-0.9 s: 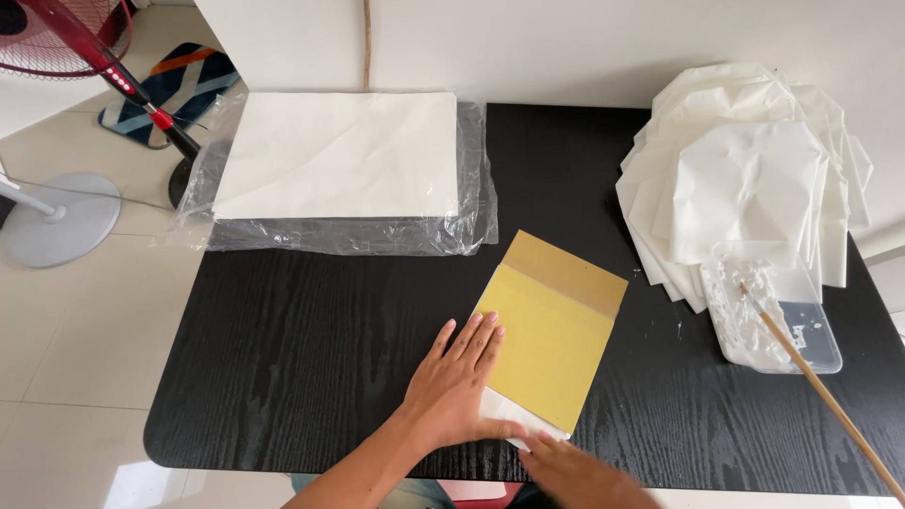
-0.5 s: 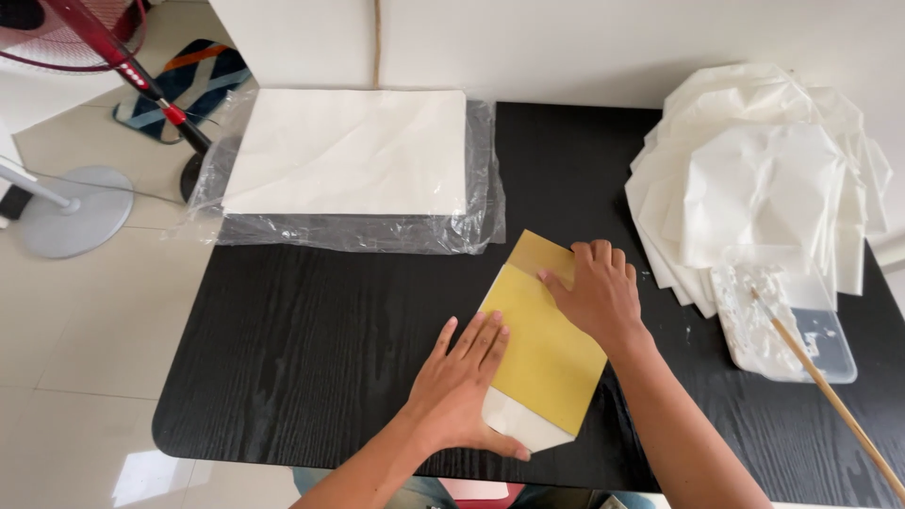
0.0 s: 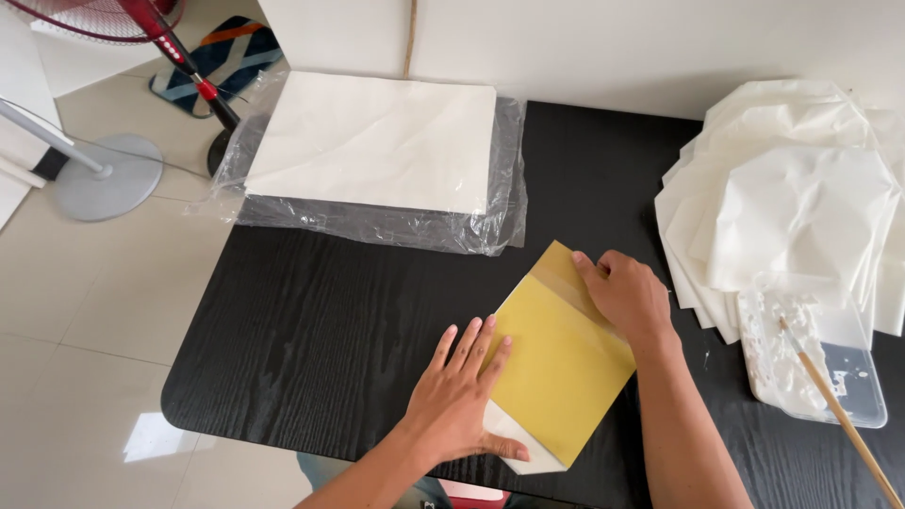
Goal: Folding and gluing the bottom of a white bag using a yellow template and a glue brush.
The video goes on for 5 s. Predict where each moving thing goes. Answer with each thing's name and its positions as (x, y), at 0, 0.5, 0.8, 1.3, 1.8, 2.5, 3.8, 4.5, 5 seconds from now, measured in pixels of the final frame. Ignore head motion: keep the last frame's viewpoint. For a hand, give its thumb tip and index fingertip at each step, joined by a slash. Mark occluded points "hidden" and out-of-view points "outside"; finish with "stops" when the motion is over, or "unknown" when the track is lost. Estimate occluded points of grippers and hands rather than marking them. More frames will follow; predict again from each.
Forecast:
yellow cardboard template: (560, 353) (559, 350) (543, 339) (543, 329) (552, 308) (540, 318) (544, 295) (544, 295) (534, 297)
white paper bag: (519, 440) (516, 445) (482, 415) (475, 386) (462, 322) (468, 352) (472, 345) (466, 328) (462, 329)
left hand: (529, 461)/(508, 336) (526, 449)/(506, 343) (490, 397)/(441, 314) (473, 400)/(477, 395) (459, 319)/(457, 347) (459, 349)/(441, 379) (461, 342)/(441, 375) (475, 355)/(470, 351) (463, 362)/(462, 373)
right hand: (579, 254)/(604, 291) (589, 248)/(620, 287) (610, 238)/(629, 285) (630, 231)/(644, 284) (635, 230)/(647, 278) (603, 231)/(627, 272) (500, 346)/(518, 274) (489, 363)/(487, 292) (578, 255)/(616, 253)

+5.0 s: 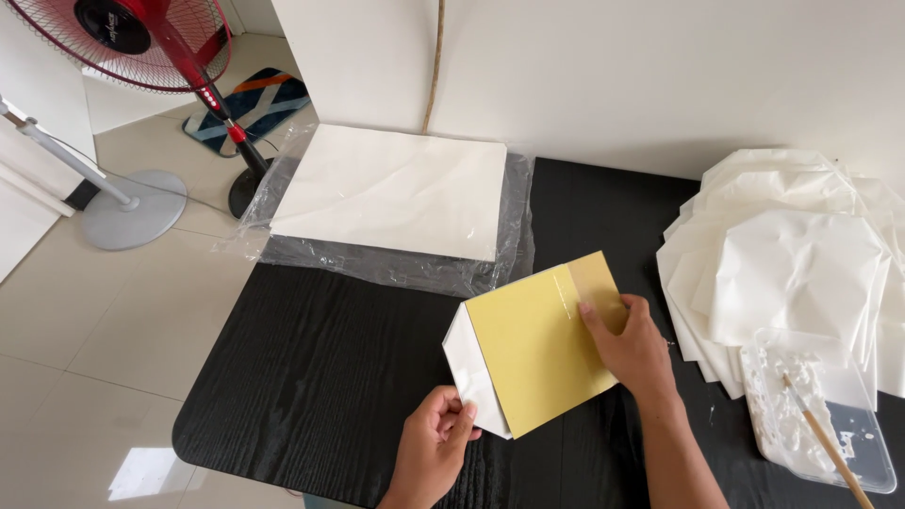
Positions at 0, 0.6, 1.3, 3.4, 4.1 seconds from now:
yellow cardboard template: (544, 345) (548, 341) (549, 375) (531, 349) (576, 310)
white paper bag: (474, 373) (464, 363) (471, 407) (373, 408) (540, 416)
left hand: (473, 407)/(473, 418) (454, 388)/(459, 401) (468, 414)/(464, 439) (315, 481)/(316, 453) (477, 356)/(467, 396)
right hand: (586, 305)/(623, 304) (599, 294)/(624, 327) (609, 294)/(636, 339) (574, 294)/(592, 287) (603, 412)/(586, 375)

